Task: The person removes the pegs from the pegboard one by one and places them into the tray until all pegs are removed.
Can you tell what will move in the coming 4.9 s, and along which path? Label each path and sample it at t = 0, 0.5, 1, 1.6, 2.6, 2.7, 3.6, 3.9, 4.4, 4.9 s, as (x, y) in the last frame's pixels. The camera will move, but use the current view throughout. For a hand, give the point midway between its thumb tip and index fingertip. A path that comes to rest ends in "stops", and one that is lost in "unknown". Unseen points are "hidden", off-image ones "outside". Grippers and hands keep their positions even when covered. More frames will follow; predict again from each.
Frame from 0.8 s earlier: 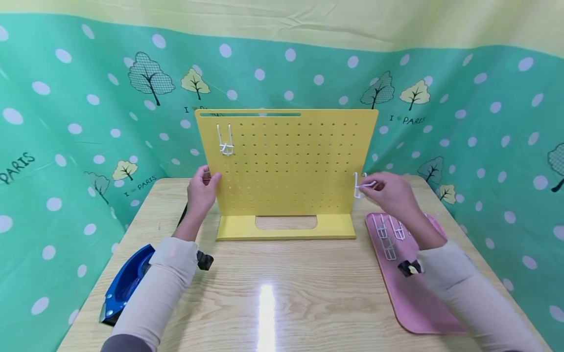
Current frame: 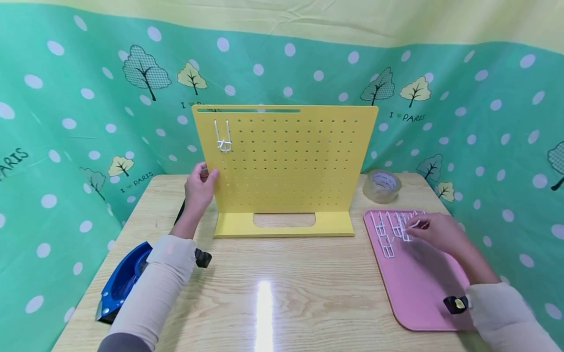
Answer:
white wire peg hook: (405, 230) (405, 247) stops
right hand: (405, 233) (404, 250) (405, 251) (413, 220) (327, 166) (315, 163) (223, 142) (215, 140) stops

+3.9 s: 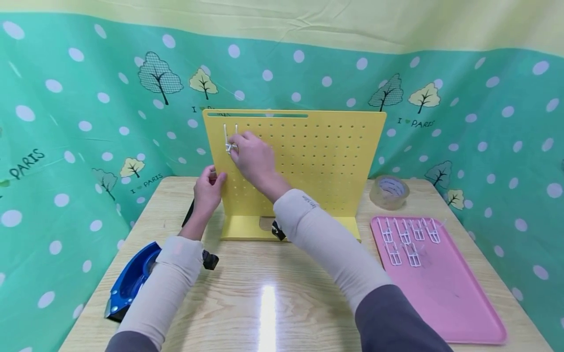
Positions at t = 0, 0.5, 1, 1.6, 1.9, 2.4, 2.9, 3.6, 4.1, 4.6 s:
white wire peg hook: (230, 142) (230, 141) (227, 141) (258, 161) (282, 170) (335, 177) (382, 196) (430, 238) (432, 257) (431, 256)
right hand: (225, 144) (225, 143) (222, 143) (254, 165) (279, 173) (333, 180) (383, 199) (430, 242) (431, 258) (431, 259)

